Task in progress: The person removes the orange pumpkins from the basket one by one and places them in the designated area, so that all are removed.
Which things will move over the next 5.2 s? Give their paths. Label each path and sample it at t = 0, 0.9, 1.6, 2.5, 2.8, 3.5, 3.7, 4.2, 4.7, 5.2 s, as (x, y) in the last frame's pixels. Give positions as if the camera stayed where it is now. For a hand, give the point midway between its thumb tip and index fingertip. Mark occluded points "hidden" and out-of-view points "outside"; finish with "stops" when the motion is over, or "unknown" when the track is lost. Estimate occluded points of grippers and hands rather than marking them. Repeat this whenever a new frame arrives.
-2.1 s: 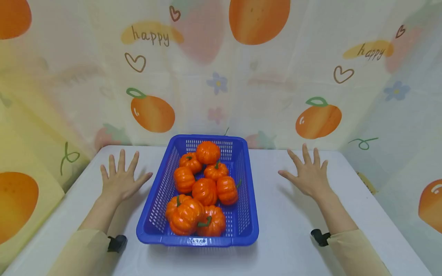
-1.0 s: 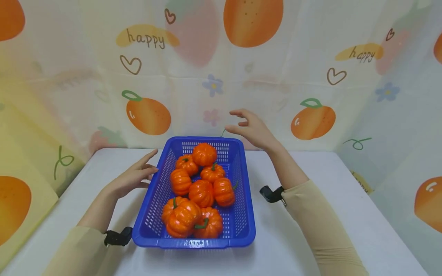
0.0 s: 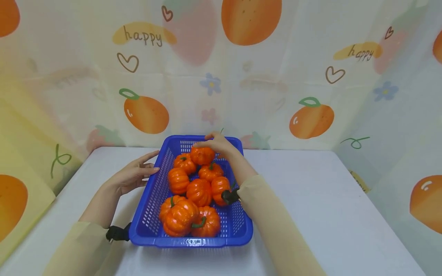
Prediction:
small orange pumpkin: (202, 155) (202, 153) (206, 136) (246, 122) (259, 130) (271, 148) (270, 152) (270, 157) stops
right hand: (196, 142) (198, 150) (202, 131) (245, 118) (256, 127) (270, 146) (268, 152) (268, 158) stops

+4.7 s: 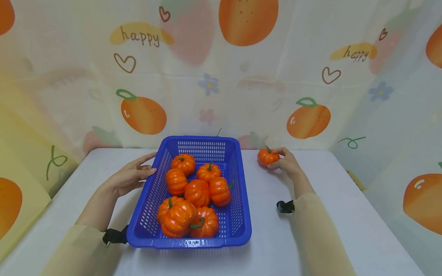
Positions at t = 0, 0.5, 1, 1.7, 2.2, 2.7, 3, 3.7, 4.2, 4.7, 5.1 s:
small orange pumpkin: (178, 219) (178, 219) (178, 219) (178, 219) (178, 219) (178, 219) (178, 219) (178, 219) (179, 218) (187, 204) (196, 190)
right hand: (267, 159) (266, 159) (266, 154) (263, 136) (243, 138) (211, 161) (193, 179) (177, 207) (176, 210) (182, 197) (193, 181)

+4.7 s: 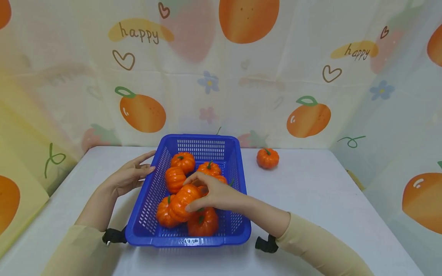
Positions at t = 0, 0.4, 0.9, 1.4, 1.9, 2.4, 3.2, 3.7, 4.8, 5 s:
small orange pumpkin: (186, 203) (195, 188) (217, 155) (248, 135) (273, 136) (292, 137) (298, 145) (296, 150) (293, 157) (293, 158)
right hand: (181, 195) (192, 180) (217, 151) (250, 131) (271, 130) (289, 130) (297, 140) (294, 145) (293, 155) (293, 155)

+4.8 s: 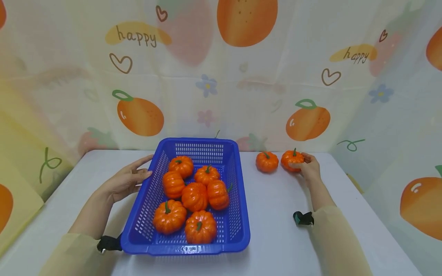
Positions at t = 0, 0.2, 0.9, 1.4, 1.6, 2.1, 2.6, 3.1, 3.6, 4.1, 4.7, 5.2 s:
small orange pumpkin: (218, 195) (218, 195) (218, 195) (218, 195) (218, 195) (218, 195) (218, 195) (218, 195) (218, 197) (218, 201) (217, 200) (210, 186)
right hand: (292, 158) (293, 158) (303, 147) (286, 136) (272, 136) (235, 152) (212, 169) (207, 179) (208, 192) (212, 197) (209, 196) (204, 176)

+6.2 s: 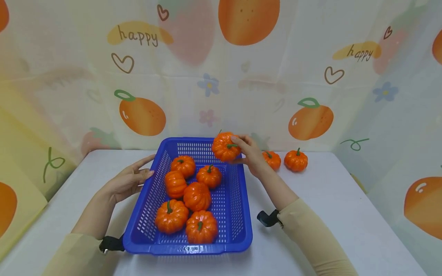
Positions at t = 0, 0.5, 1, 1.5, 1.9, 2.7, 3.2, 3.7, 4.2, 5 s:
small orange pumpkin: (227, 147) (242, 140) (277, 130) (308, 133) (326, 141) (325, 162) (321, 164) stops
right hand: (227, 138) (246, 128) (283, 120) (316, 126) (333, 137) (332, 158) (328, 160) (327, 163) (334, 163) (303, 140)

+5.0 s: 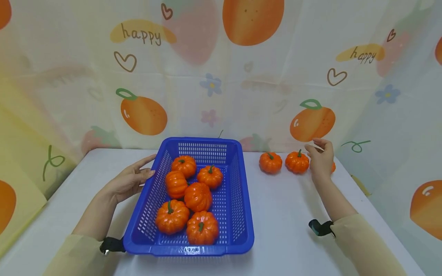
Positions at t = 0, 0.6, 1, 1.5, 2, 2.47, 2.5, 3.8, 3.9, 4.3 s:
small orange pumpkin: (198, 197) (198, 197) (198, 197) (198, 197) (198, 198) (200, 196) (201, 196) (222, 157) (227, 154) (242, 145)
right hand: (305, 141) (252, 149) (221, 169) (198, 182) (189, 189) (190, 195) (190, 195) (220, 155) (225, 152) (241, 143)

